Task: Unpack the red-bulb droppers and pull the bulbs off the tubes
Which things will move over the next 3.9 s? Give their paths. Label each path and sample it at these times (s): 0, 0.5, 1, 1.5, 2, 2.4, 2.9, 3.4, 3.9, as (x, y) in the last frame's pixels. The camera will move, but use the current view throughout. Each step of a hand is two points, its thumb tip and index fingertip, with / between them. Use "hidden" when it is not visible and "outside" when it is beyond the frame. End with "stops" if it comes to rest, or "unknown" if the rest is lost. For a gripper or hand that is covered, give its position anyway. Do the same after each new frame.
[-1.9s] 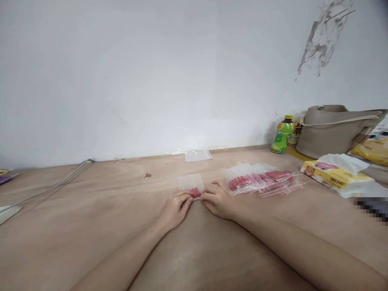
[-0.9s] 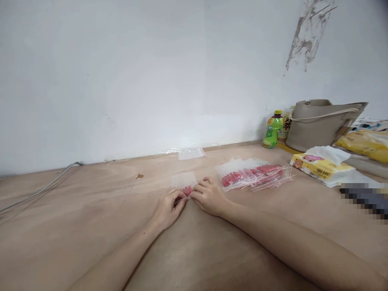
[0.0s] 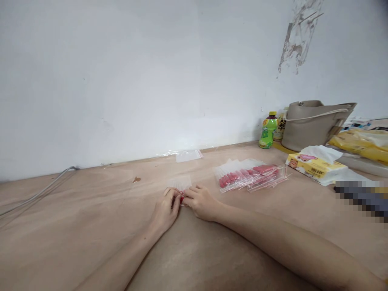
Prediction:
clear zip bag: (180, 186) (184, 194) (184, 201) (183, 201) (184, 201) (185, 203) (186, 201) (186, 201) (182, 202)
three red-bulb droppers: hidden hidden hidden hidden hidden hidden hidden (193, 192) (200, 186)
left hand: (180, 196)/(181, 201) (181, 203)/(183, 197) (181, 202)/(182, 194) (183, 207)/(183, 192) (183, 207)/(183, 193) (183, 207)/(183, 194) (184, 207)/(182, 193) (182, 206)/(181, 194) (178, 207)/(179, 193)
right hand: (185, 203)/(185, 204) (195, 196)/(195, 197) (197, 192)/(194, 195) (193, 198)/(192, 193) (192, 198)/(190, 193) (192, 200)/(191, 198) (194, 197)/(193, 195) (193, 198)/(194, 192) (203, 182)/(203, 182)

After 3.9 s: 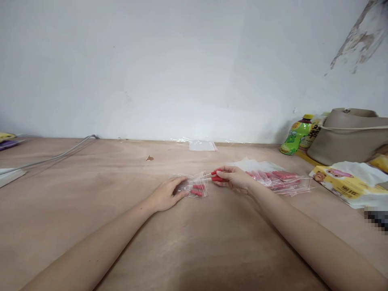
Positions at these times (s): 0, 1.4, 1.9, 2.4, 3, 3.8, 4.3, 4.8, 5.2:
clear zip bag: (192, 188) (192, 184) (192, 184) (191, 184) (191, 184) (187, 183) (179, 177) (152, 180) (117, 181)
three red-bulb droppers: (212, 176) (214, 183) (214, 183) (215, 183) stops
pair of red-bulb droppers: (195, 191) (195, 191) (195, 191) (195, 191) (195, 191) (193, 181) (212, 165) (200, 176) (198, 183)
left hand: (188, 191)/(190, 178) (184, 187)/(188, 180) (184, 186)/(188, 180) (183, 187)/(187, 180) (184, 186)/(187, 179) (182, 184)/(183, 176) (179, 182)/(174, 178) (179, 181)/(175, 173) (152, 168)/(135, 169)
right hand: (216, 173)/(216, 173) (217, 191)/(212, 182) (213, 188)/(208, 184) (223, 191)/(220, 190) (204, 186)/(200, 186) (195, 186)/(192, 183) (218, 163)/(216, 158) (202, 185)/(193, 181) (199, 188)/(195, 184)

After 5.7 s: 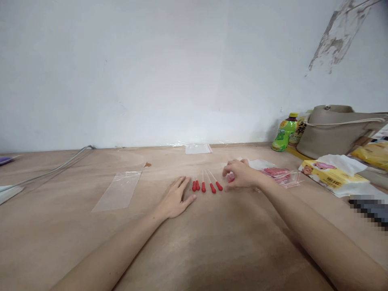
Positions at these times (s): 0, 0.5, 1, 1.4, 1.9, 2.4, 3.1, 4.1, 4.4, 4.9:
clear zip bag: (234, 172) (230, 172) (209, 170) (210, 170) (212, 170) (217, 158) (180, 215) stops
three red-bulb droppers: (211, 184) (211, 184) (203, 181) (204, 184) (203, 185) (201, 181) stops
left hand: (195, 196)/(190, 178) (204, 192)/(196, 170) (207, 190)/(197, 169) (206, 191)/(207, 177) (209, 191)/(209, 176) (207, 192)/(194, 163) (178, 225)/(186, 200) (191, 206)/(205, 197) (193, 208)/(201, 211) (192, 206)/(200, 209)
right hand: (226, 188)/(225, 179) (236, 179)/(234, 182) (212, 179)/(212, 181) (213, 181)/(210, 182) (217, 179)/(215, 180) (226, 163)/(223, 163) (201, 204)/(192, 205) (203, 216)/(203, 216) (201, 212)/(202, 214) (201, 210)/(200, 213)

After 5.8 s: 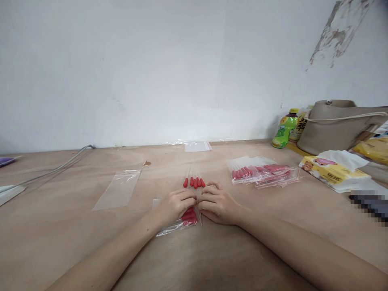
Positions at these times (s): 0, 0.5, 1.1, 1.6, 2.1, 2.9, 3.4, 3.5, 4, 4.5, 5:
clear zip bag: (178, 217) (179, 216) (178, 218) (183, 211) (186, 208) (187, 206) (186, 209) stops
pair of red-bulb droppers: hidden hidden hidden hidden hidden (201, 195) (222, 177) (225, 164) (207, 175) (206, 179) (206, 178)
left hand: (194, 202)/(196, 208) (191, 202)/(195, 209) (188, 197)/(194, 202) (188, 222)/(190, 192) (186, 218)/(189, 191) (186, 216)/(189, 192) (185, 220)/(190, 196) (185, 219)/(190, 196) unknown
right hand: (200, 207)/(201, 211) (200, 209)/(201, 213) (201, 208)/(201, 213) (201, 204)/(196, 206) (195, 211)/(192, 199) (206, 197)/(203, 193) (230, 171)/(227, 170) (233, 162)/(231, 161) (209, 182)/(204, 178) (207, 186)/(205, 180) (203, 211)/(199, 209)

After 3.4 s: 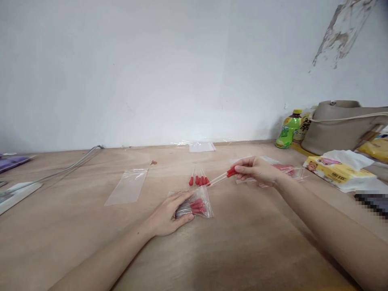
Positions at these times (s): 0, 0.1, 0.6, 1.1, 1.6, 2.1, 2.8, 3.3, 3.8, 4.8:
clear zip bag: (192, 205) (191, 206) (192, 206) (192, 206) (191, 207) (184, 222) (231, 224) (210, 204) (210, 206) (204, 201)
pair of red-bulb droppers: (226, 175) (229, 162) (211, 174) stops
pair of red-bulb droppers: hidden hidden hidden hidden hidden hidden hidden hidden (196, 200) (174, 191)
right hand: (234, 169)/(231, 169) (237, 161)/(235, 160) (213, 181)/(208, 177) (211, 185)/(209, 178) (208, 208)/(204, 206) (213, 213)/(212, 215) (235, 228)/(231, 208) (210, 202)/(204, 195) (210, 205)/(206, 197) (212, 199)/(208, 195)

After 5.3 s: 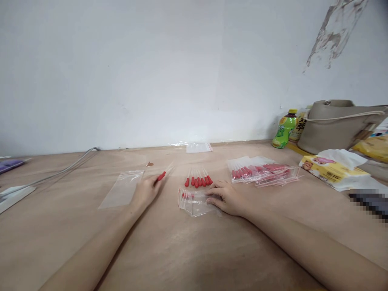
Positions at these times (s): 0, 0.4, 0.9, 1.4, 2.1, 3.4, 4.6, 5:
pair of red-bulb droppers: (207, 178) (207, 178) (207, 178) (207, 178) (207, 178) (199, 177) stops
pair of red-bulb droppers: (164, 174) (176, 179) (177, 180) (177, 180) (177, 180) (181, 181) (177, 179) (177, 179)
red-bulb dropper: (189, 196) (189, 196) (188, 197) (186, 198) (154, 174) (177, 182) (173, 179) (173, 179)
left hand: (163, 179)/(165, 176) (178, 184)/(176, 180) (180, 199)/(182, 196) (185, 200)/(185, 201) (150, 175)/(144, 175) (187, 184)/(185, 174) (183, 205)/(182, 198) (177, 203)/(174, 188)
right hand: (208, 200)/(205, 196) (208, 201)/(205, 196) (208, 201)/(205, 198) (208, 201)/(205, 200) (207, 201)/(204, 199) (196, 188)/(195, 171) (215, 228)/(203, 196) (215, 228)/(205, 196)

